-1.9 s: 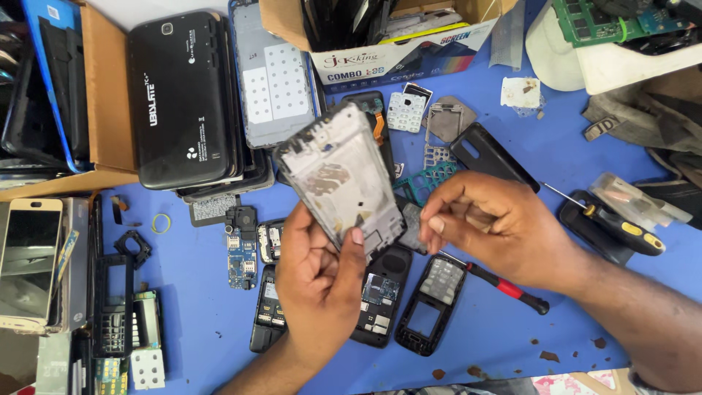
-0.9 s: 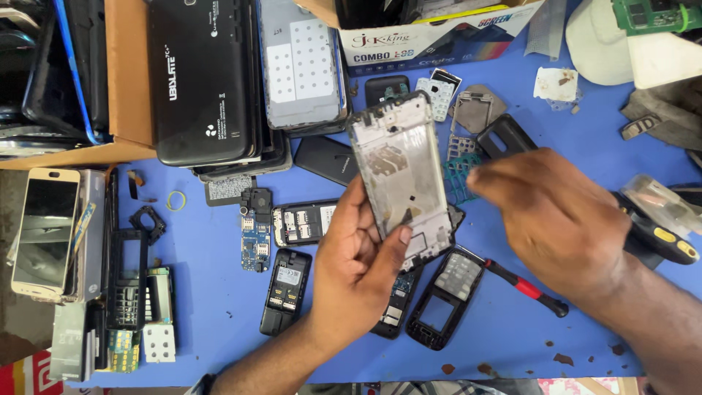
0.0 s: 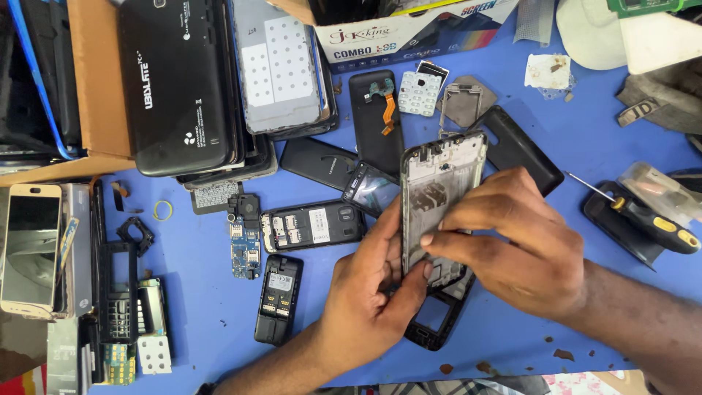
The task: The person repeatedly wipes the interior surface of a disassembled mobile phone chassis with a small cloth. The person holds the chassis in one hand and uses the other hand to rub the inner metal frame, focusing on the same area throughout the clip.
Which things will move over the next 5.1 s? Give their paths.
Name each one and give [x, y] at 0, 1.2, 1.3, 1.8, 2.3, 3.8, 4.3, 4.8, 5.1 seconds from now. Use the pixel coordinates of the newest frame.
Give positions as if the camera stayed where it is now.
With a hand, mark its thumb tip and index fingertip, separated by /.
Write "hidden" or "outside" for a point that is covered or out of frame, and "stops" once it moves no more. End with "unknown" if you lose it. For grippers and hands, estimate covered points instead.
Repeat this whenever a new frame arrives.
silver phone chassis with black rim: [439, 208] [418, 201] [408, 197] [390, 186] [439, 203] [462, 225] [462, 229] stops
left hand: [424, 268]/[401, 190] [399, 246]/[380, 195] [395, 245]/[376, 192] [388, 239]/[361, 184] [421, 259]/[404, 189] [440, 281]/[427, 212] [441, 282]/[428, 216] stops
right hand: [445, 251]/[436, 237] [479, 216]/[480, 219] [471, 206]/[464, 202] [460, 207]/[452, 203] [459, 206]/[451, 210] [463, 209]/[466, 205] [466, 214]/[466, 213] [467, 222]/[461, 220] [464, 219]/[467, 216]

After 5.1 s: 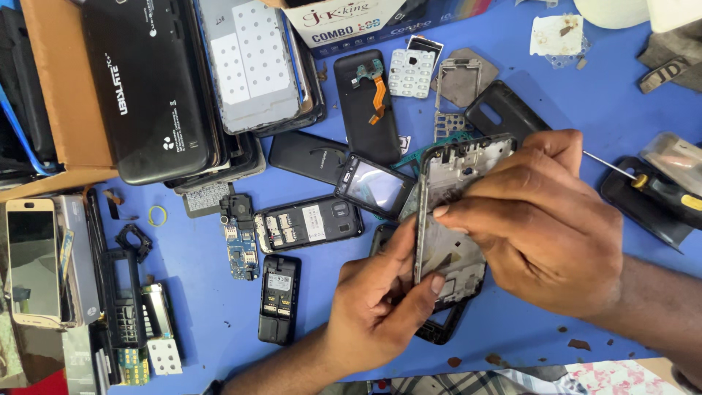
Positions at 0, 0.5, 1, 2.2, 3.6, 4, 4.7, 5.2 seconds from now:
right hand: [452, 212]/[450, 212] [467, 211]/[446, 220] [460, 222]/[445, 221] [459, 224]/[450, 223] [464, 215]/[452, 222] [456, 226]/[449, 232] stops

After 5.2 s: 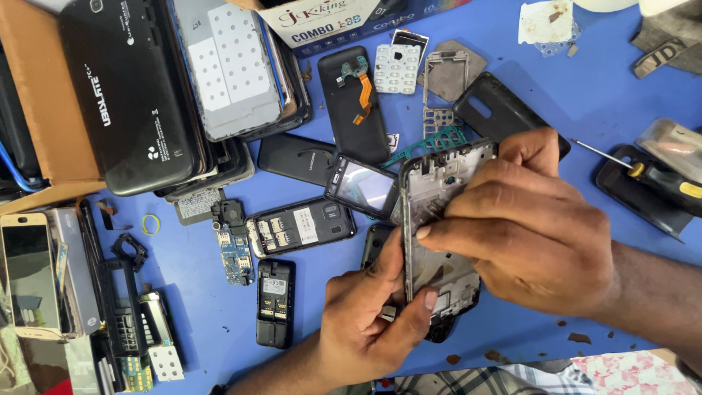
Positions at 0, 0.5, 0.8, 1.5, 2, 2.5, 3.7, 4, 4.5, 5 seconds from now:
right hand: [446, 225]/[434, 234] [438, 225]/[432, 228] [432, 238]/[431, 238] [430, 238]/[428, 240] [436, 233]/[439, 228] [433, 242]/[435, 239] [435, 240]/[438, 245] [433, 248]/[438, 247] [436, 246]/[441, 242] [427, 248]/[434, 239]

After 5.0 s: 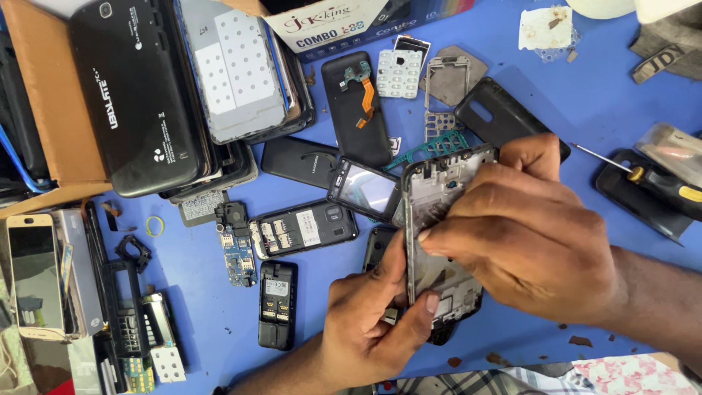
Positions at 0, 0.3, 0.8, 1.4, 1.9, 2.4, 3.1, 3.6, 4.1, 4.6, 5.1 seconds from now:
silver phone chassis with black rim: [445, 234] [444, 233] [444, 233] [443, 232] [441, 228] [440, 221] [369, 183] [341, 181] [329, 173] [343, 176] [350, 177]
left hand: [428, 301]/[399, 233] [429, 298]/[402, 229] [430, 296]/[403, 225] [426, 298]/[400, 227] [426, 294]/[397, 225] [422, 283]/[397, 215] [354, 247]/[344, 197] [336, 241]/[327, 189] [324, 235]/[324, 187] [333, 240]/[335, 189] [328, 248]/[342, 180]
right hand: [427, 249]/[434, 239] [428, 249]/[439, 241] [429, 249]/[431, 244] [435, 244]/[438, 242] [439, 244]/[440, 246] [439, 250]/[430, 258] [424, 233]/[414, 240] [432, 229]/[408, 239] [438, 226]/[418, 236] [428, 233]/[412, 237] [449, 209]/[414, 227]

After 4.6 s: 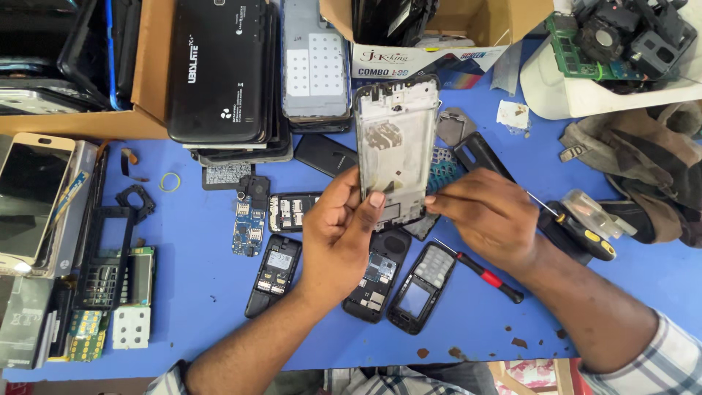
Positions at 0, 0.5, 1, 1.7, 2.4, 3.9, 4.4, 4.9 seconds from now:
silver phone chassis with black rim: [396, 151] [402, 153] [411, 166] [403, 192] [403, 205] [424, 217] [385, 191] [384, 192]
left hand: [378, 198]/[381, 165] [378, 200]/[387, 160] [391, 228]/[397, 177] [359, 207]/[402, 164] [350, 214]/[420, 199] [403, 215]/[423, 179] [342, 184]/[405, 165] [343, 189]/[403, 169]
right hand: [441, 208]/[439, 200] [459, 190]/[444, 190] [463, 193]/[448, 190] [439, 224]/[434, 219] [445, 250]/[454, 237] [465, 187]/[464, 189] [438, 190]/[445, 191] [429, 195]/[431, 192]

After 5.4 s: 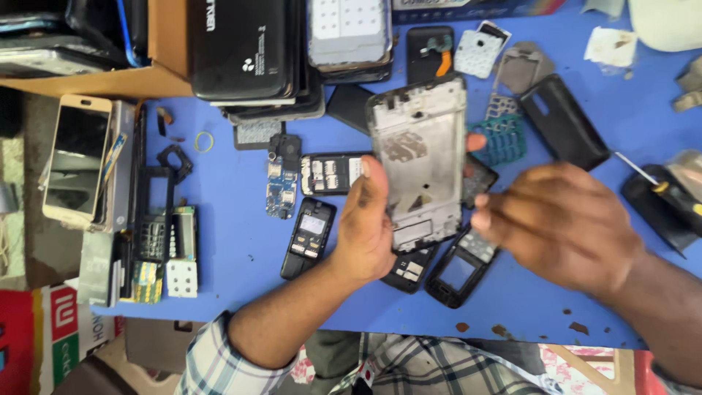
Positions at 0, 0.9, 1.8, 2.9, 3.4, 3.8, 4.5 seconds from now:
silver phone chassis with black rim: [420, 165] [470, 174] [473, 178] [468, 189] [461, 185] [456, 193] [455, 189]
left hand: [361, 163]/[448, 137] [427, 190]/[462, 169] [430, 194]/[459, 168] [425, 201]/[459, 188] [427, 194]/[460, 179] [424, 199]/[450, 182] [417, 190]/[453, 177]
right hand: [477, 223]/[472, 214] [484, 215]/[466, 221] [475, 230]/[472, 221] [467, 238]/[455, 226] [459, 224]/[450, 215] [457, 236]/[451, 221] [453, 222]/[451, 204]

